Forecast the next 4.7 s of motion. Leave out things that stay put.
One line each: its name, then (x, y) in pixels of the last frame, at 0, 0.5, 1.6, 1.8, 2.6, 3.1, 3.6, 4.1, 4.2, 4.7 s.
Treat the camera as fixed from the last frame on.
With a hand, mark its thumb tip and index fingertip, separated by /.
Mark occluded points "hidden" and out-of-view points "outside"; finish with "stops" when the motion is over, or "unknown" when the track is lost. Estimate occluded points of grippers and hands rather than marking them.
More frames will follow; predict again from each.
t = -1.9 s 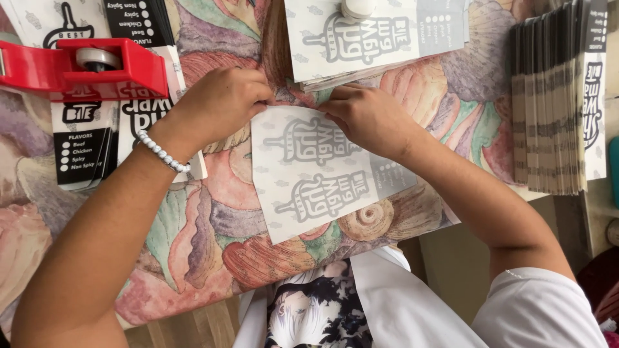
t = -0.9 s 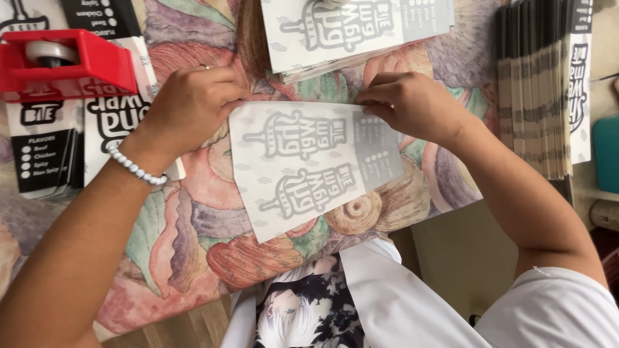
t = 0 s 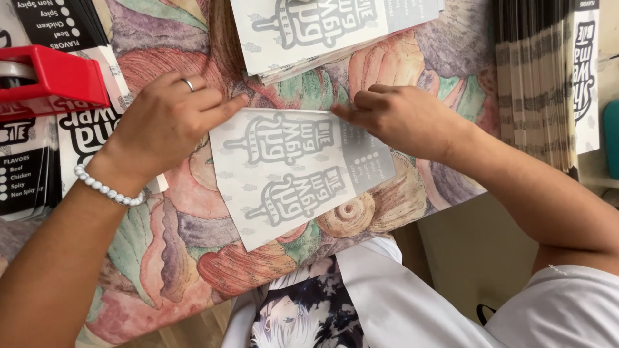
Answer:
printed shawarma paper wrapper: (298, 172) (298, 175) (310, 172) (312, 171) (307, 170) (306, 170) (299, 169) (310, 166) (313, 174) (341, 157)
left hand: (215, 106)/(243, 102) (217, 113)/(249, 115) (286, 148)/(286, 111) (286, 149)/(283, 108) (284, 148)/(291, 108) (282, 150)/(285, 111) (283, 150)/(288, 111) (324, 141)/(325, 101) (324, 138)/(324, 101) (312, 206)/(295, 179)
right hand: (374, 113)/(334, 107) (367, 120)/(315, 110) (367, 126)/(312, 113) (367, 123)/(324, 112) (365, 109)/(357, 105) (389, 133)/(388, 118) (351, 132)/(345, 122) (407, 127)/(398, 114) (419, 130)/(417, 108) (366, 172)/(382, 150)

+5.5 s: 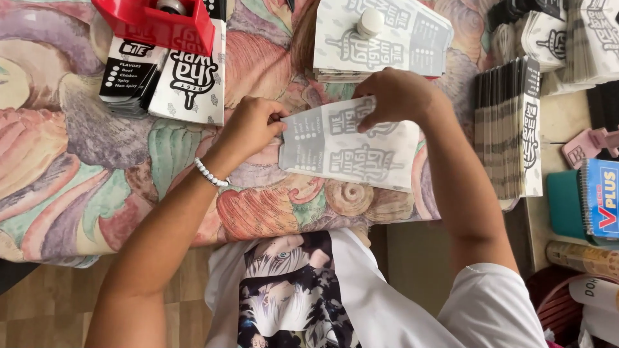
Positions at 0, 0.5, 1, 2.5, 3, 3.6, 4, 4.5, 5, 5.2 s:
printed shawarma paper wrapper: (348, 143) (345, 142) (342, 132) (342, 128) (349, 137) (345, 139) (340, 139) (347, 138) stops
left hand: (283, 129)/(289, 120) (289, 119)/(292, 114) (283, 116)/(284, 111) (279, 123)/(285, 120) (295, 173)/(292, 170) (292, 171)/(288, 173) (293, 165)/(292, 166) (293, 163)/(295, 166) (288, 157)/(294, 165) (288, 156)/(294, 165)
right hand: (361, 132)/(358, 106) (403, 119)/(403, 103) (404, 113)/(433, 75) (317, 172)/(316, 169) (324, 175)/(321, 168) (332, 160)/(330, 162) (356, 159)/(353, 160) (384, 160)/(374, 157) (382, 163)/(375, 156) (388, 161)/(381, 156)

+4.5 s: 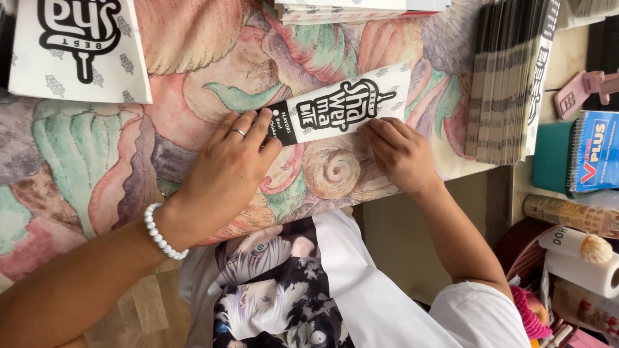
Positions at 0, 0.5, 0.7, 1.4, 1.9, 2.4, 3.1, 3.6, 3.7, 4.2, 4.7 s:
left hand: (263, 150)/(265, 153) (255, 144)/(264, 152) (255, 142)/(263, 152) (249, 145)/(264, 150) (245, 146)/(263, 152) (247, 147)/(262, 153) (252, 155)/(287, 140) (262, 149)/(292, 128) (273, 147)/(297, 122) (256, 148)/(298, 136) (257, 147)/(301, 137)
right hand: (375, 132)/(362, 128) (371, 135)/(362, 127) (378, 132)/(371, 126) (389, 127)/(384, 122) (368, 129)/(363, 119) (335, 92)/(317, 92) (356, 140)/(351, 123) (393, 128)/(379, 118) (391, 128)/(379, 118) (400, 130)/(394, 120) (332, 93)/(315, 79)

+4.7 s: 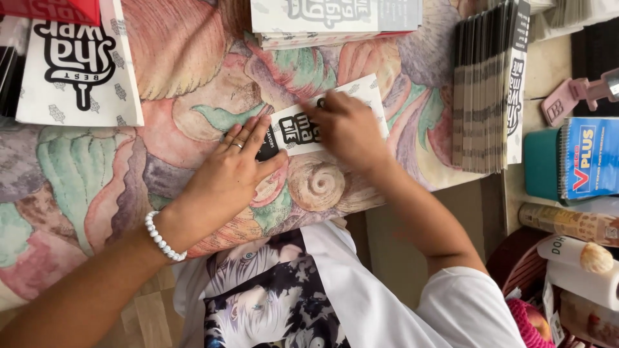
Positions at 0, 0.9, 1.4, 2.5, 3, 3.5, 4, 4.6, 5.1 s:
printed shawarma paper wrapper: (309, 126) (315, 133) (319, 126) (330, 98) (311, 121) (311, 126) (316, 129) (330, 94) (325, 90)
left hand: (247, 163)/(289, 153) (273, 156)/(275, 144) (255, 114)/(262, 114) (191, 100)/(224, 107) (279, 141)/(296, 109) (284, 147)/(288, 119) (277, 150)/(283, 112) (309, 107)/(322, 80) (302, 105)/(319, 82)
right hand: (317, 111)/(300, 99) (331, 158)/(333, 136) (364, 110)/(418, 3) (388, 108)/(392, 101) (370, 135)/(370, 96) (347, 160)/(351, 109) (329, 135)/(324, 92) (342, 68)/(338, 58) (333, 113)/(330, 72)

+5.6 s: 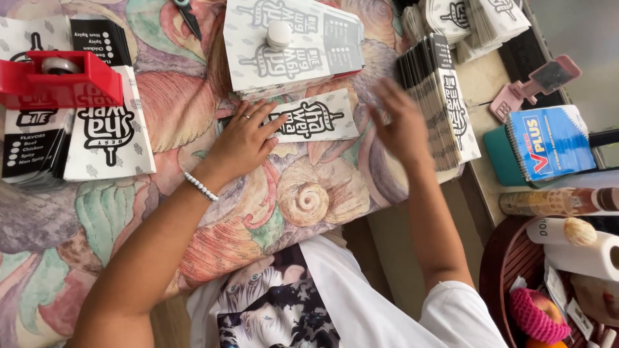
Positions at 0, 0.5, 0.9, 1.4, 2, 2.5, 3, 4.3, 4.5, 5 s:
printed shawarma paper wrapper: (295, 120) (297, 123) (224, 133) stops
printed shawarma paper wrapper: (451, 97) (448, 87) (400, 76) (264, 135) (270, 136) (278, 157) (321, 155) (392, 110) (313, 140) (263, 176)
printed shawarma paper wrapper: hidden hidden hidden hidden hidden hidden (232, 163) (284, 169) (281, 176) hidden
left hand: (277, 140)/(286, 120) (273, 134)/(280, 122) (260, 122)/(252, 92) (214, 138)/(215, 132) (214, 140)/(205, 133) (221, 143)/(216, 148) (224, 141)/(203, 159) (239, 178)/(235, 174) (232, 185)/(229, 180) (271, 186)/(278, 152)
right hand: (372, 112)/(373, 87) (441, 112)/(446, 110) (419, 100)/(429, 94) (299, 121)/(316, 68) (336, 102)/(343, 92) (344, 123)/(357, 114) (372, 123)/(379, 122) (444, 126)/(453, 109) (373, 143)/(372, 136) (409, 129)/(431, 96)

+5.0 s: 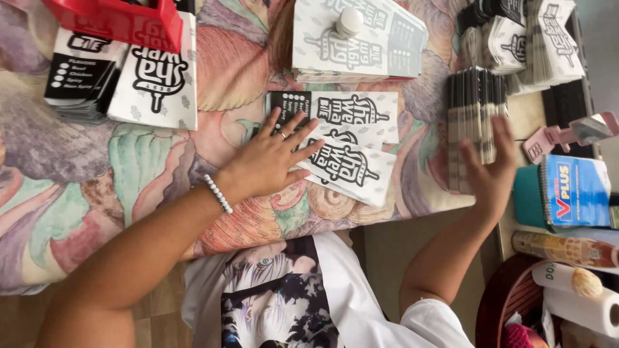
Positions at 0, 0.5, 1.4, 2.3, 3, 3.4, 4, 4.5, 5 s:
printed shawarma paper wrapper: (324, 159) (326, 156) (324, 175) stops
printed shawarma paper wrapper: hidden (501, 127) (328, 129) (347, 142) (456, 164) (362, 152) (337, 116) (322, 133) (322, 136)
printed shawarma paper wrapper: hidden hidden hidden hidden (318, 155) (273, 151) (393, 164) stops
left hand: (312, 172)/(326, 140) (306, 160)/(317, 134) (300, 137)/(300, 98) (281, 114)/(278, 105) (278, 139)/(281, 126) (289, 132)/(295, 120) (258, 112)/(270, 122) (307, 160)/(314, 140) (310, 169)/(327, 141)
right hand: (460, 148)/(490, 120) (503, 152)/(510, 162) (383, 148)/(390, 132) (403, 126)/(414, 125) (516, 159)/(527, 149) (426, 140)/(431, 136) (389, 166)/(378, 151) (517, 147)/(530, 136) (507, 151)/(516, 175)

